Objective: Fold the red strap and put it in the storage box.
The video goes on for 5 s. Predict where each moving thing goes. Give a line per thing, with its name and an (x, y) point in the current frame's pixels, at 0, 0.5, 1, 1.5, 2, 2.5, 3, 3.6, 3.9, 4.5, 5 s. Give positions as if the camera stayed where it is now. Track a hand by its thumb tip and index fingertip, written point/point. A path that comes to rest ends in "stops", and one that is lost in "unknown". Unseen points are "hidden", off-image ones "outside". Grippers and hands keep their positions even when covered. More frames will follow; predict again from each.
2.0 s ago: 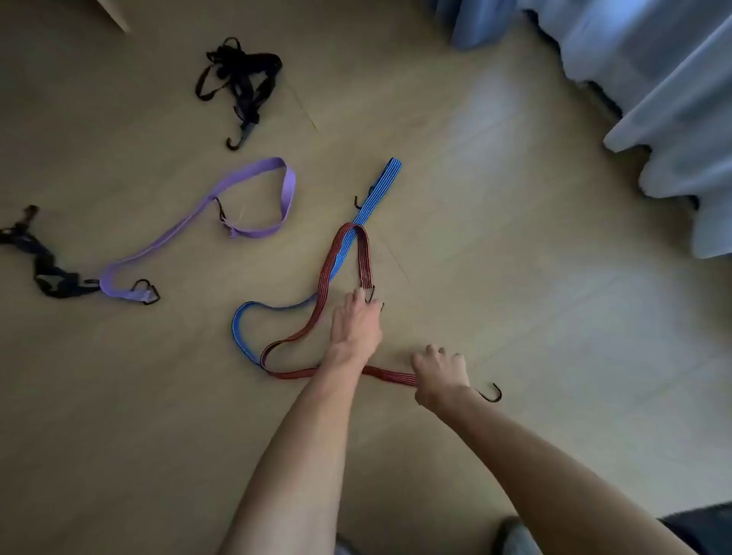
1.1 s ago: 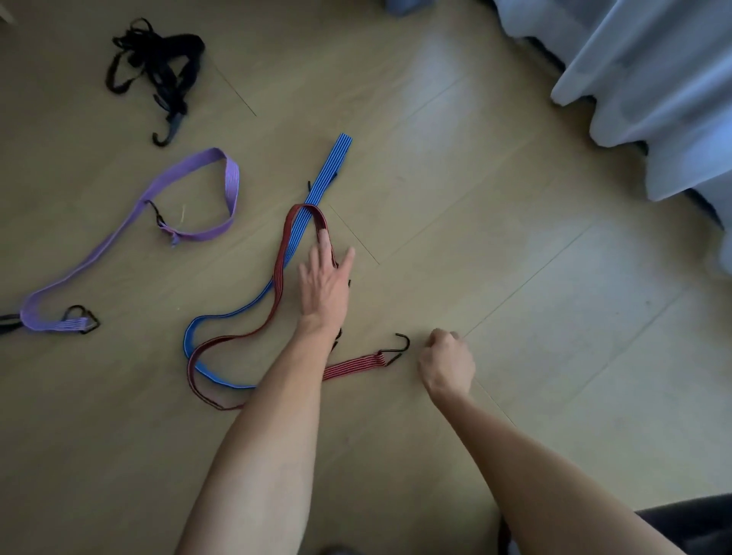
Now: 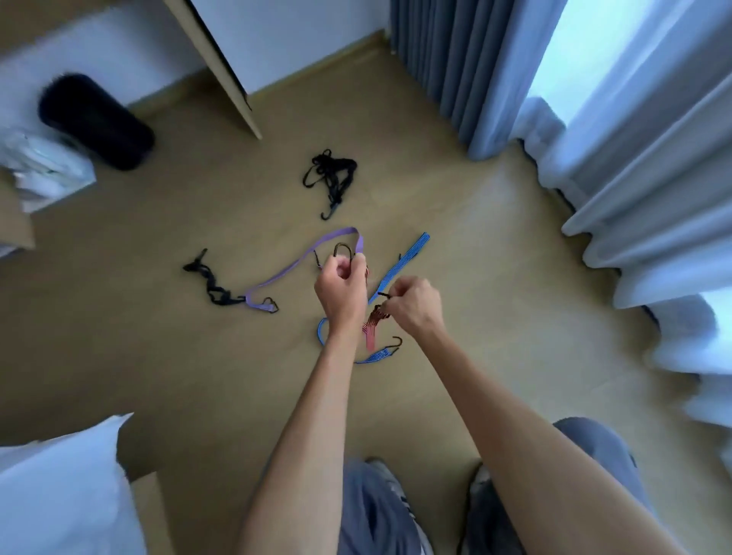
red striped strap with hooks: (371, 328) hidden hidden hidden hidden hidden hidden outside outside outside outside

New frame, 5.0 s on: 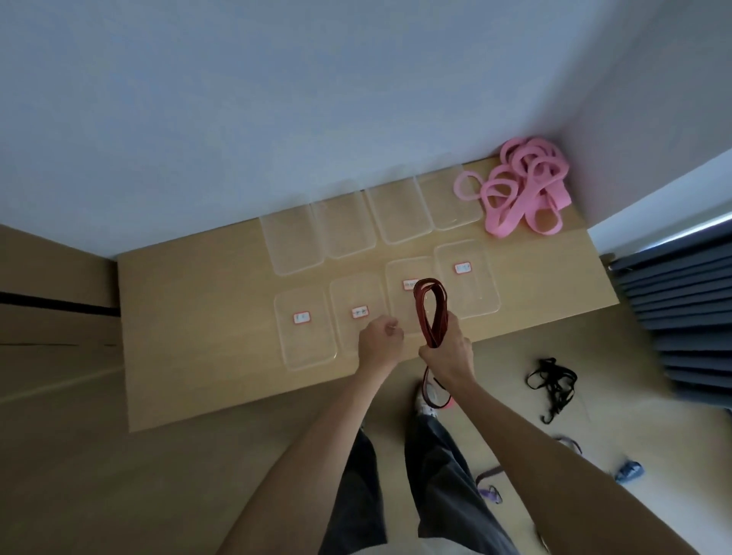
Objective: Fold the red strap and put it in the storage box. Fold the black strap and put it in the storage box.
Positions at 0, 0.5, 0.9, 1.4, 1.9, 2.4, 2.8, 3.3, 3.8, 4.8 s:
red striped strap with hooks: (432, 326) (361, 317) (352, 301) (354, 316) stops
black strap with hooks: (439, 449) (439, 449) (439, 449) (439, 449) (439, 449) (439, 449) (439, 449) (439, 449) (439, 449) (455, 448)
left hand: (395, 330)/(401, 325) (318, 323)/(324, 314) (324, 316)/(327, 299) (325, 325)/(329, 316) (339, 316)/(343, 310) (379, 285)/(384, 253) (551, 426)/(575, 388) outside (526, 522)/(536, 518) (454, 437)/(451, 433)
right hand: (428, 352)/(436, 319) (363, 335)/(362, 304) (341, 315)/(358, 288) (379, 319)/(376, 319) (376, 318)/(375, 315) (431, 318)/(432, 276) (593, 488)/(628, 444) outside outside/(566, 554) (478, 493)/(476, 488)

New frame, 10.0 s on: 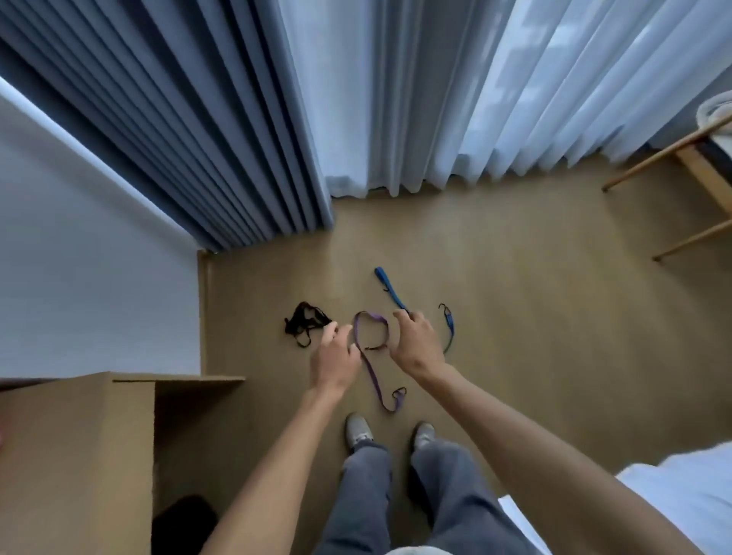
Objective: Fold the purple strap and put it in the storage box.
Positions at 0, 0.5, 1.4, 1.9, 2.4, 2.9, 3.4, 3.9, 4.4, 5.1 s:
purple strap with hooks: (368, 352) (368, 352) (366, 347) (368, 344) (382, 337) (396, 307) (390, 293) (352, 224) (229, 210) outside
left hand: (349, 345)/(348, 327) (375, 339)/(377, 334) (376, 363)/(375, 360) (386, 337)/(389, 342) (386, 303)/(391, 312) (406, 329)/(403, 328) (393, 311)/(393, 312) (348, 212)/(344, 196) (209, 131)/(202, 113) outside
right hand: (392, 342)/(395, 314) (402, 347)/(400, 335) (397, 393)/(399, 384) (389, 349)/(392, 347) (389, 307)/(394, 309) (402, 281)/(409, 276) (402, 266)/(406, 259) (418, 257)/(413, 256) (191, 112)/(191, 169) outside

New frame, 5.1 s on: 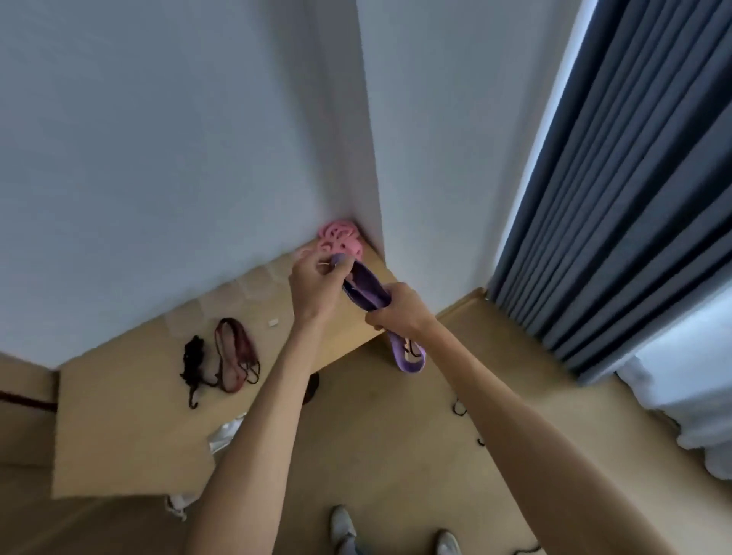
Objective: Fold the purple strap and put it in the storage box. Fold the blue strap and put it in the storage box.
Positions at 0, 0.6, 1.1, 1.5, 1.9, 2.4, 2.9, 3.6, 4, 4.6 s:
purple strap with hooks: (375, 303) (231, 366) (228, 336) (228, 337) (228, 344) (232, 350) stops
left hand: (346, 260)/(347, 263) (201, 361)/(204, 368) (177, 355)/(169, 352) (192, 342)/(197, 345) (185, 336)/(203, 338) (192, 316)/(198, 302) (290, 324)/(299, 301) (629, 515)/(648, 499) (641, 492)/(655, 487) (587, 501)/(595, 499)
right hand: (371, 321)/(373, 313) (216, 382)/(220, 373) (210, 344)/(223, 320) (205, 340)/(225, 324) (213, 348)/(230, 323) (223, 323)/(235, 309) (305, 352)/(313, 334) outside outside outside

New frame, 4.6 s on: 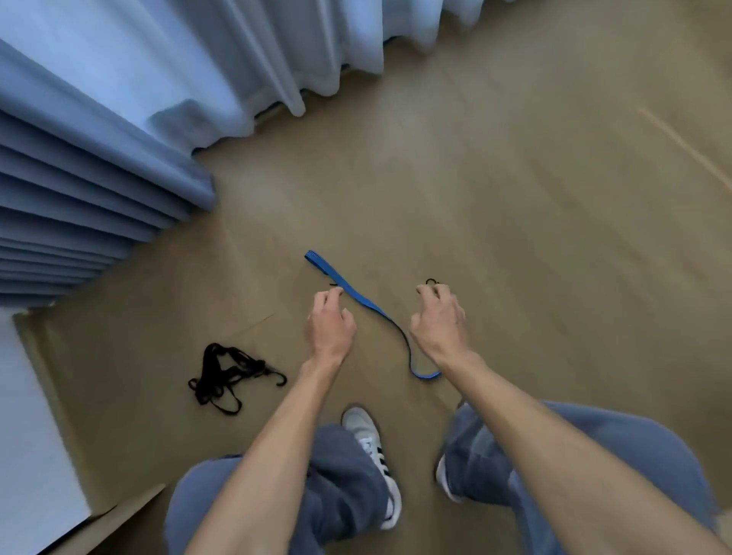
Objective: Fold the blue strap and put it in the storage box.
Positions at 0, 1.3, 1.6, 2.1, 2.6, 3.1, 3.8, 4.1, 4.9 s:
blue striped strap with hooks: (395, 324) (388, 367) (395, 372) (399, 378) (335, 137) hidden hidden hidden hidden
left hand: (340, 311)/(339, 292) (337, 304)/(340, 281) (347, 302)/(350, 297) (371, 289)/(365, 289) (298, 187)/(333, 230) unknown
right hand: (425, 316)/(422, 296) (415, 292)/(413, 297) (406, 291)/(402, 295) (406, 283)/(403, 290) (335, 140)/(324, 183) unknown

